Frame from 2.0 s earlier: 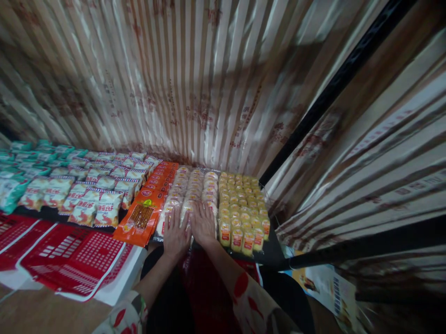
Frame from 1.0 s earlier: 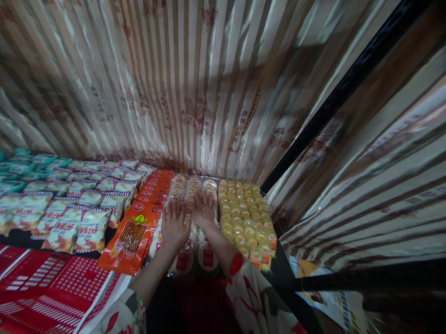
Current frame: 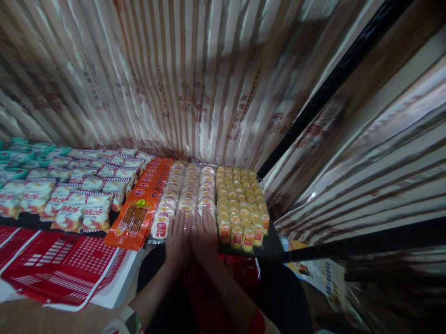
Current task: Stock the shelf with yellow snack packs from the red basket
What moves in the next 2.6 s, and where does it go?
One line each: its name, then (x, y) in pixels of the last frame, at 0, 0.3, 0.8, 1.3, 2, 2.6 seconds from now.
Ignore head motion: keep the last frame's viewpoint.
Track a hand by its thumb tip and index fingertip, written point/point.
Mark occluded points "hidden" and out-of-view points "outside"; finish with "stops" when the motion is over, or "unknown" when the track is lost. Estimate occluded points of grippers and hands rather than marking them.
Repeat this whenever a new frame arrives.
left hand: (189, 232)/(191, 216) (188, 231)/(191, 215) (195, 233)/(197, 216) (247, 244)/(251, 227) (250, 245)/(252, 227) (248, 253)/(251, 237)
right hand: (196, 228)/(197, 214) (195, 225)/(195, 212) (202, 237)/(203, 219) (265, 227)/(273, 215) (261, 224)/(267, 211) (271, 238)/(275, 223)

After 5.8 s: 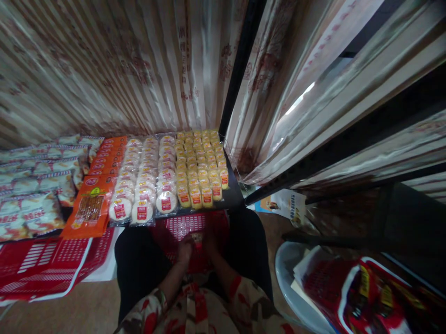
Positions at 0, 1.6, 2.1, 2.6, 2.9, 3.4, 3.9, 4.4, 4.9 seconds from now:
yellow snack pack with red label: (197, 238) (201, 242) (202, 241) (203, 244) (208, 242) (212, 230) (222, 220) (226, 210) (229, 196)
left hand: (194, 233)/(194, 233) (198, 251)/(199, 238) (198, 249)/(199, 241) (200, 249)/(203, 242) (202, 246)/(206, 239) (207, 236)/(212, 231) (217, 228)/(221, 223) (220, 217)/(221, 212) (225, 205)/(224, 198)

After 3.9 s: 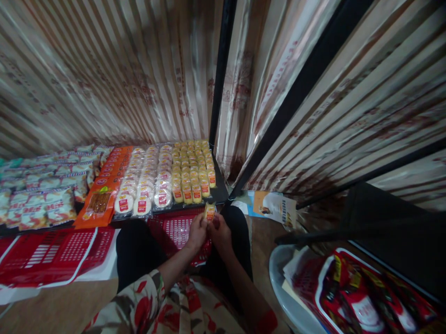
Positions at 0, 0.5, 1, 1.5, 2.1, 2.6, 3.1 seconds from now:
yellow snack pack with red label: (210, 212) (213, 204) (216, 192) (217, 187) (215, 185) stops
left hand: (205, 219)/(209, 216) (208, 210)/(209, 206) (212, 198)/(212, 195) (221, 197)/(219, 189) (214, 198)/(215, 193) (214, 198)/(215, 192) (213, 199)/(217, 195)
right hand: (210, 222)/(212, 214) (214, 212)/(216, 204) (214, 202)/(221, 190) (216, 198)/(223, 185) stops

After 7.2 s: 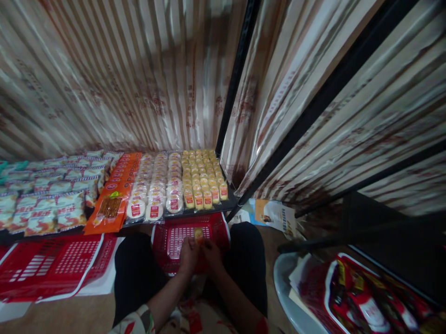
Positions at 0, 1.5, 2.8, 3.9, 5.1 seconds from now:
yellow snack pack with red label: (199, 236) (222, 213) (220, 202) (223, 192) hidden
left hand: (199, 241)/(195, 242) (216, 225)/(219, 218) (209, 216)/(218, 204) (213, 211)/(220, 203) (214, 207)/(218, 197)
right hand: (200, 244)/(199, 242) (219, 219)/(222, 212) (218, 206)/(220, 197) (223, 190)/(227, 181) (222, 190)/(227, 180)

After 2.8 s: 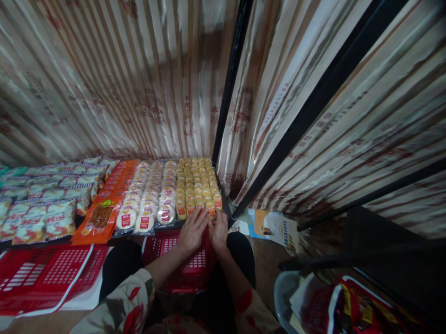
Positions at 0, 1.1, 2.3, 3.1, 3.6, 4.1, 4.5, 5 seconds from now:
yellow snack pack with red label: (212, 214) (216, 204) hidden hidden hidden hidden hidden hidden
left hand: (200, 228)/(210, 216) (206, 222)/(213, 215) (206, 219)/(210, 209) (199, 212)/(195, 198) (200, 211)/(199, 196) (201, 210)/(199, 195) (201, 206)/(200, 192) (198, 207)/(196, 192)
right hand: (211, 217)/(214, 208) (216, 201)/(221, 191) (215, 200)/(221, 190) (205, 200)/(210, 191) (204, 199)/(208, 190) (204, 199)/(209, 188) (203, 196)/(204, 187) (204, 200)/(208, 188)

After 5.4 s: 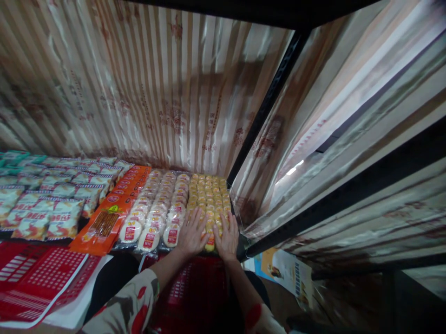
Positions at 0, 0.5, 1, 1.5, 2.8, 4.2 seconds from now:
left hand: (208, 234)/(208, 216) (177, 241)/(178, 224) unknown
right hand: (216, 226)/(222, 214) (182, 246)/(181, 228) (158, 243)/(161, 226) (160, 231)/(162, 216) (128, 232)/(132, 215) (134, 229)/(149, 219)

